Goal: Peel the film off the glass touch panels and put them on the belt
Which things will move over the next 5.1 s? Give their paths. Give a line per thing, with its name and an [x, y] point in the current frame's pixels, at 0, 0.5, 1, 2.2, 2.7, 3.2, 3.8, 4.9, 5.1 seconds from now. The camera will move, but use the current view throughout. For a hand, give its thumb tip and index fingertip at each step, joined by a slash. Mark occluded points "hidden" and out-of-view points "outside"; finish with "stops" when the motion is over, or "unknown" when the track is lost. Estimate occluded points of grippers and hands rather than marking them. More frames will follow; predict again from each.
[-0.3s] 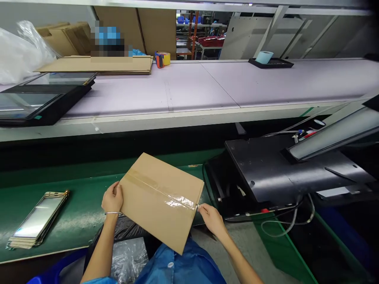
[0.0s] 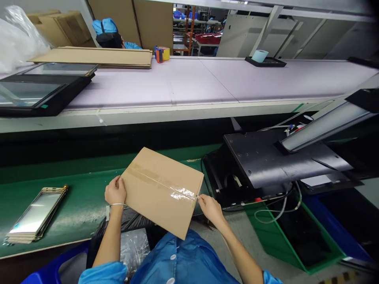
taped cardboard box: [162, 190] [166, 186] [168, 187] [165, 187] [164, 187] [164, 188] stops
small craft knife: [198, 197] [194, 221] hidden hidden hidden hidden hidden hidden hidden
left hand: [121, 179]/[119, 177] [126, 181]/[122, 177] [122, 178]/[117, 177] [124, 179]/[123, 182] [124, 179]/[122, 183] [124, 179]/[122, 182] [128, 175]/[125, 177] stops
right hand: [200, 199]/[198, 206] [194, 218]/[194, 226] [125, 173]/[128, 170] [123, 171]/[132, 168] [117, 177]/[126, 174] [121, 176]/[129, 171] [127, 163]/[132, 166] [123, 170]/[130, 166] [122, 171]/[130, 168]

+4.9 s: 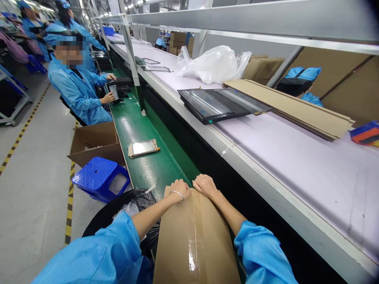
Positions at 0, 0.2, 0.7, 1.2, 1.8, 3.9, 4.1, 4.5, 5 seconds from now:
taped cardboard box: [195, 239] [195, 232] [195, 225] [195, 217] [195, 219] [197, 260] [198, 255] [198, 247] [200, 248]
left hand: [190, 189]/[187, 186] [190, 190]/[187, 188] [189, 191]/[188, 193] [185, 191]/[188, 193] [184, 190]/[188, 193] [198, 192]/[181, 193] [203, 247]/[209, 242] outside [222, 279]/outside
right hand: [192, 181]/[198, 185] [191, 182]/[197, 186] [190, 183]/[196, 188] [191, 183]/[196, 190] [195, 184]/[192, 184] outside outside outside outside

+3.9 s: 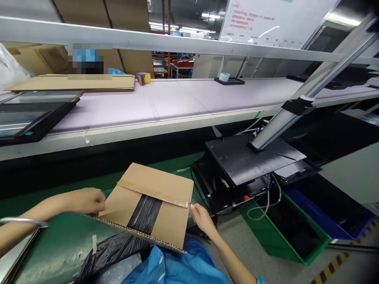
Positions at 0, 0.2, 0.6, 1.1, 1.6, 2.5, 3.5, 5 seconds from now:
taped cardboard box: [151, 205] [155, 204] [151, 205] [151, 205] [160, 201] [170, 192] [160, 215] [157, 199]
small craft knife: [191, 207] [191, 206] [189, 209] [185, 223] [178, 139] [165, 107] stops
left hand: [109, 186]/[104, 204] [154, 198]/[154, 192] [178, 203]/[189, 201] [173, 191]/[184, 189] [172, 171]/[180, 172] [180, 159]/[182, 152] [136, 204]/[137, 189] [136, 193]/[133, 189]
right hand: [190, 205]/[191, 214] [190, 205]/[190, 214] [193, 205]/[189, 213] [189, 214]/[187, 223] [181, 136]/[175, 133] [162, 235]/[148, 221] [157, 221]/[161, 223] [144, 199]/[144, 194]

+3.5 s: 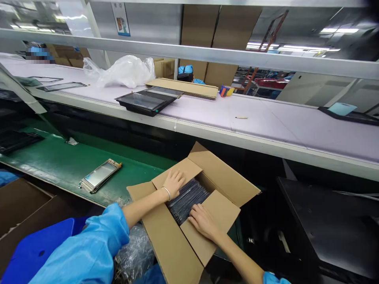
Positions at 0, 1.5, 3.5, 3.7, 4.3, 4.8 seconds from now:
taped cardboard box: [191, 211] [192, 189] stops
left hand: [179, 187]/[184, 177] [181, 180]/[180, 175] unknown
right hand: [190, 214]/[192, 218] [187, 188]/[188, 185] [184, 167]/[181, 172] [184, 166]/[181, 171] [183, 167]/[179, 163] [173, 163]/[172, 163]

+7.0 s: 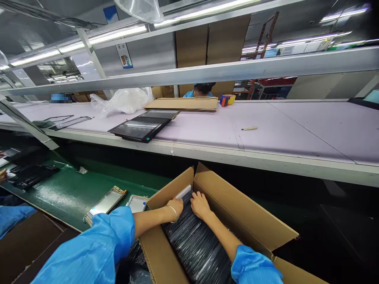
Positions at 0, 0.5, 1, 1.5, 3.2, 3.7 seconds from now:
left hand: [184, 213]/[184, 206] [191, 208]/[189, 202] [196, 206]/[194, 200] unknown
right hand: [189, 204]/[191, 202] [194, 206]/[192, 203] [194, 203]/[193, 203] [194, 205]/[191, 204] [183, 215]/[187, 213] [202, 229]/[191, 215]

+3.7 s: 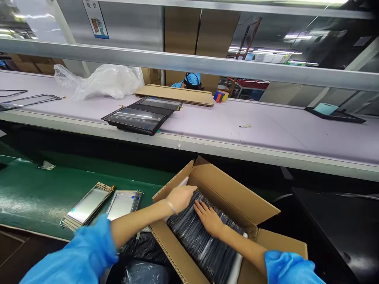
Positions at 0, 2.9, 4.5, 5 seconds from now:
stack of film-covered touch panels: hidden outside [126, 214] [126, 214]
left hand: [189, 194]/[190, 188] outside unknown
right hand: [204, 219]/[192, 207] outside unknown

